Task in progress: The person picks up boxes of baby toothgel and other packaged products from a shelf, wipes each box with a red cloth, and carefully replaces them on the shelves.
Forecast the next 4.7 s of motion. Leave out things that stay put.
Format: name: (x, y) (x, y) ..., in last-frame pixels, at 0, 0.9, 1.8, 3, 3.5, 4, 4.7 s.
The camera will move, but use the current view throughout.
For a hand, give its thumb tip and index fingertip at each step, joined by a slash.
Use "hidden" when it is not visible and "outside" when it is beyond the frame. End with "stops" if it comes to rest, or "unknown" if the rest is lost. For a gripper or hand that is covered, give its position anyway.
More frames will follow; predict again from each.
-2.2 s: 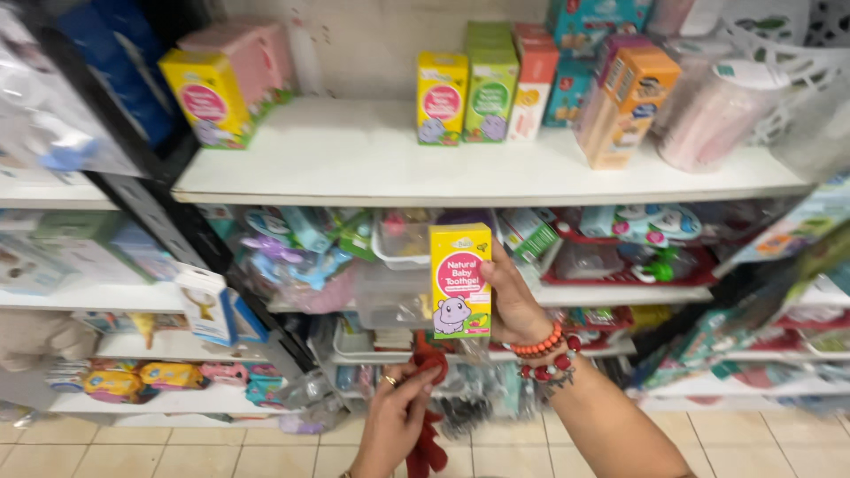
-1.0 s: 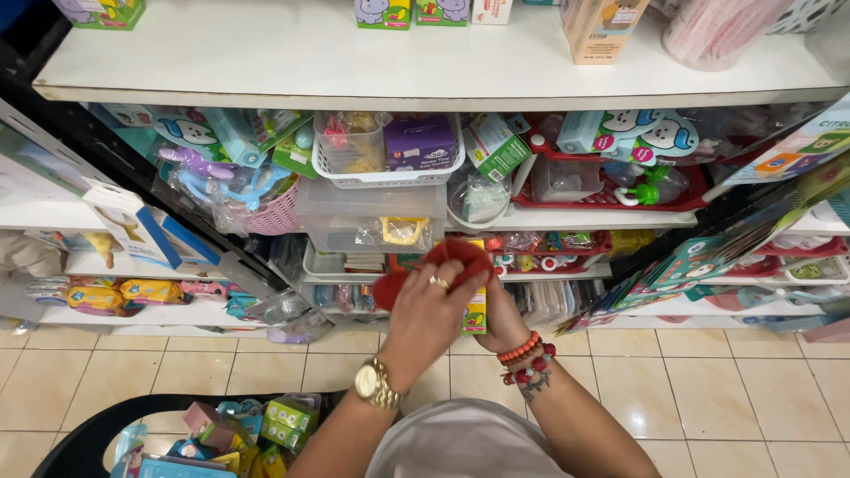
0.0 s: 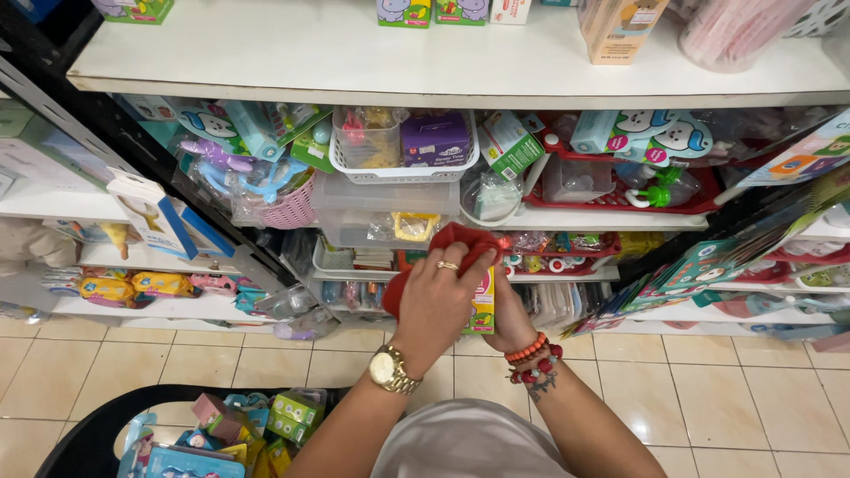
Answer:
yellow baby toothgel box: (481, 299) (479, 266) (495, 273) (515, 287) (516, 276) (508, 291) (504, 279)
red cloth: (449, 252) (466, 302) (457, 296) (476, 266) (509, 310) (466, 271) (462, 311)
left hand: (464, 270)/(487, 255) (470, 331)/(499, 313) (459, 321)/(480, 325) (491, 284)/(510, 274) (520, 332)/(540, 322) (480, 297)/(502, 284) (475, 339)/(489, 340)
right hand: (494, 251)/(455, 265) (508, 242)/(453, 259) (522, 245)/(479, 255) (538, 246)/(493, 260) (543, 255)/(496, 268) (533, 252)/(484, 261) (531, 244)/(482, 256)

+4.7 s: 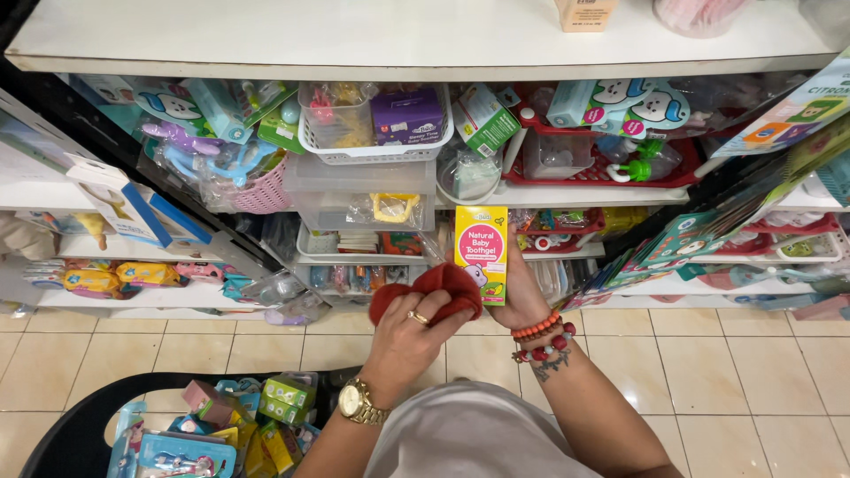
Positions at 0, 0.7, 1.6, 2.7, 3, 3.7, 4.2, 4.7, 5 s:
yellow baby toothgel box: (482, 255) (483, 250) (478, 243) (481, 237) (489, 247) (477, 244) (481, 275) (489, 250) (485, 269)
red cloth: (438, 288) (429, 287) (453, 278) (451, 267) (441, 258) (448, 281) (455, 224) (474, 281) (451, 225)
left hand: (452, 315)/(466, 315) (443, 311)/(458, 303) (471, 301)/(491, 291) (473, 286)/(494, 268) (452, 281)/(473, 262) (450, 316)/(476, 293) (472, 245)/(491, 227) (482, 303)/(496, 296) (463, 247)/(480, 234)
right hand: (508, 219)/(460, 233) (511, 219)/(463, 237) (505, 218)/(468, 242) (506, 219)/(463, 240) (518, 218)/(471, 238) (497, 238)/(475, 243) (500, 225)/(455, 242) (509, 230)/(466, 243) (500, 222)/(450, 238)

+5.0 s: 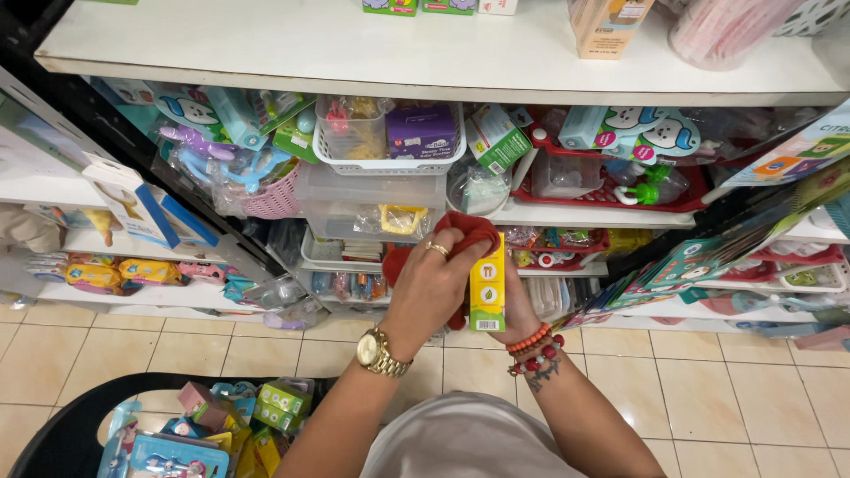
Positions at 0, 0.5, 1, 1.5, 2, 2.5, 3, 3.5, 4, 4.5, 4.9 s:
yellow baby toothgel box: (487, 283) (491, 274) (490, 286) (483, 285) (485, 284) (490, 262) (482, 278) (491, 263) (487, 263) (491, 279) (492, 295)
red cloth: (456, 238) (466, 301) (469, 261) (446, 252) (440, 247) (470, 304) (451, 240) (470, 301) (455, 288) (471, 269) (468, 250)
left hand: (466, 260)/(484, 249) (458, 337)/(488, 312) (473, 289)/(493, 277) (462, 278)/(480, 260) (462, 263)/(476, 247) (466, 336)/(500, 317) (459, 266)/(481, 243) (464, 331)/(495, 315) (449, 325)/(474, 300) (483, 285)/(503, 273) (479, 272)/(498, 257)
right hand: (505, 237)/(454, 250) (498, 254)/(460, 267) (504, 242)/(456, 248) (497, 244)/(457, 254) (503, 236)/(458, 245) (508, 239)/(466, 249) (488, 242)/(448, 237) (534, 248)/(467, 252) (510, 252)/(484, 227) (512, 230)/(465, 225) (505, 235)/(459, 245)

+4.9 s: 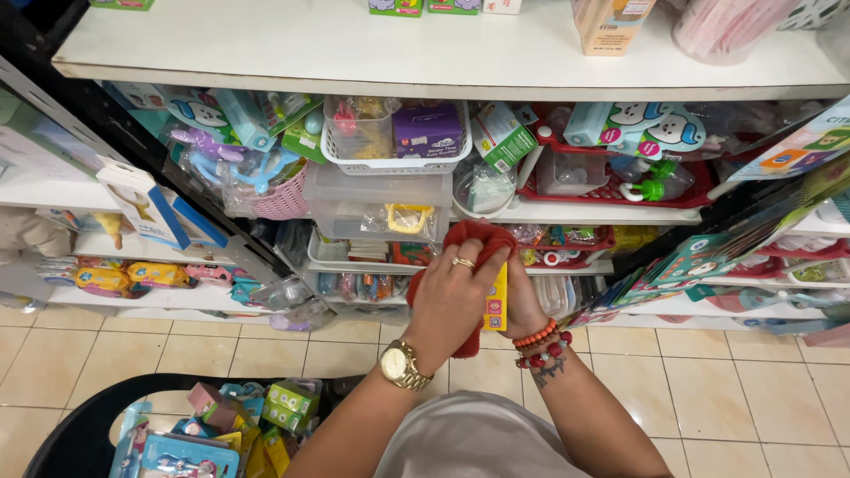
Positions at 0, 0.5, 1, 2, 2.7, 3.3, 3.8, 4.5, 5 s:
yellow baby toothgel box: (495, 292) (490, 280) (498, 277) (494, 279) (492, 277) (490, 263) (492, 259) (492, 266) (501, 294)
red cloth: (471, 247) (461, 259) (458, 245) (457, 247) (448, 246) (476, 310) (469, 310) (466, 304) (475, 248)
left hand: (483, 269)/(501, 254) (477, 290)/(497, 278) (475, 267)/(491, 257) (457, 271)/(481, 253) (451, 264)/(467, 248) (488, 339)/(510, 310) (488, 340)/(506, 313) (474, 335)/(498, 317) (493, 271)/(510, 262)
right hand: (507, 233)/(462, 243) (512, 236)/(483, 217) (521, 238)/(492, 219) (515, 237)/(463, 246) (518, 234)/(475, 249) (517, 236)/(466, 242) (521, 233)/(467, 239) (515, 241)/(466, 246) (513, 239)/(470, 251)

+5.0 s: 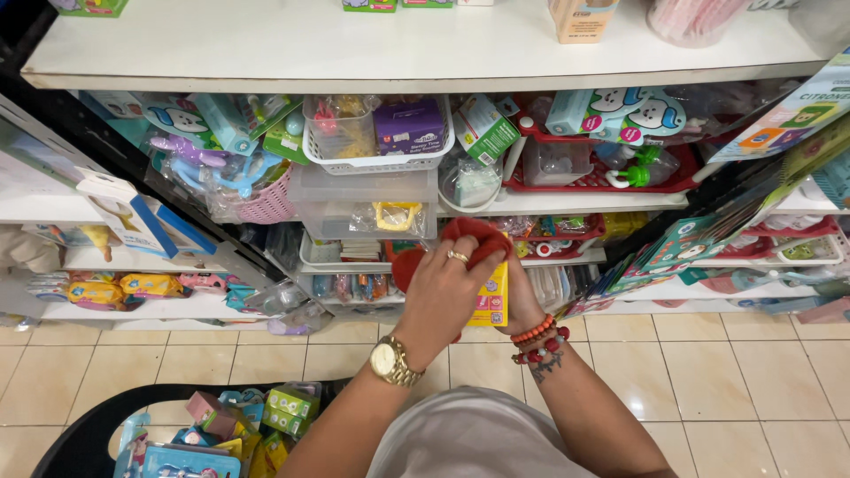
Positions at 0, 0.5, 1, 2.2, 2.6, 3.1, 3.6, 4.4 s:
yellow baby toothgel box: (491, 289) (485, 258) (493, 277) (494, 272) (499, 267) (491, 273) (495, 263) (500, 259)
red cloth: (462, 246) (468, 289) (467, 256) (440, 251) (466, 295) (461, 240) (470, 270) (486, 303)
left hand: (481, 268)/(497, 258) (490, 310)/(507, 302) (485, 280)/(503, 270) (436, 275)/(457, 257) (456, 327)/(486, 303) (463, 255)/(485, 236) (477, 297)/(493, 279) (473, 335)/(512, 314)
right hand: (501, 234)/(460, 248) (513, 235)/(464, 247) (510, 230)/(459, 241) (516, 231)/(472, 243) (517, 237)/(468, 242) (513, 223)/(468, 236) (520, 227)/(481, 221) (520, 231)/(487, 219)

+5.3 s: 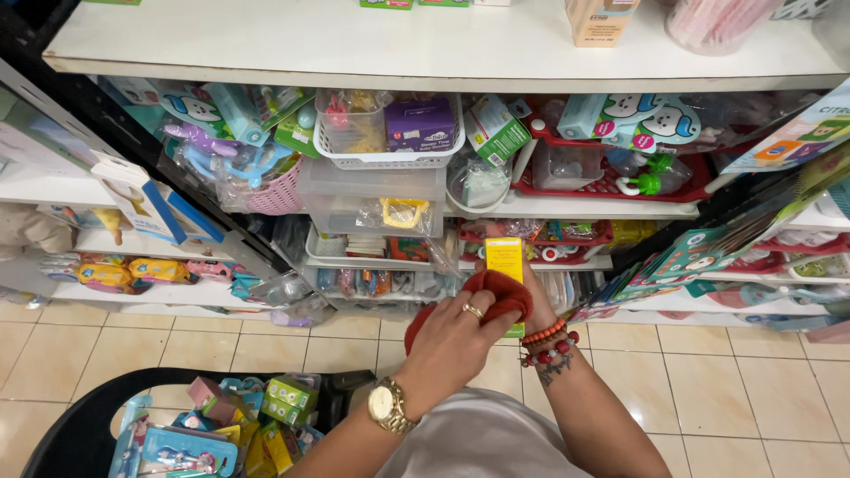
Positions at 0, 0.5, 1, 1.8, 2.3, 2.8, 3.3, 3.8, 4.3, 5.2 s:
yellow baby toothgel box: (503, 266) (507, 289) (505, 270) (505, 273) (512, 258) (492, 274) (471, 251) (416, 36) outside outside
red cloth: (487, 296) (492, 265) (475, 305) (500, 274) (514, 302) (458, 231) (450, 288) (423, 250) (419, 246) (398, 236)
left hand: (491, 320)/(512, 313) (502, 290)/(523, 282) (497, 333)/(491, 301) (516, 293)/(532, 277) (525, 329)/(539, 315) (465, 256)/(485, 242) (443, 318)/(469, 299) (431, 278)/(439, 263) (425, 269)/(432, 256) (402, 254)/(410, 243)
right hand: (519, 238)/(487, 230) (522, 235)/(494, 222) (527, 231)/(503, 225) (535, 235)/(502, 218) (542, 230)/(511, 215) (519, 226)/(486, 208) (499, 232)/(471, 198) (427, 40)/outside outside outside

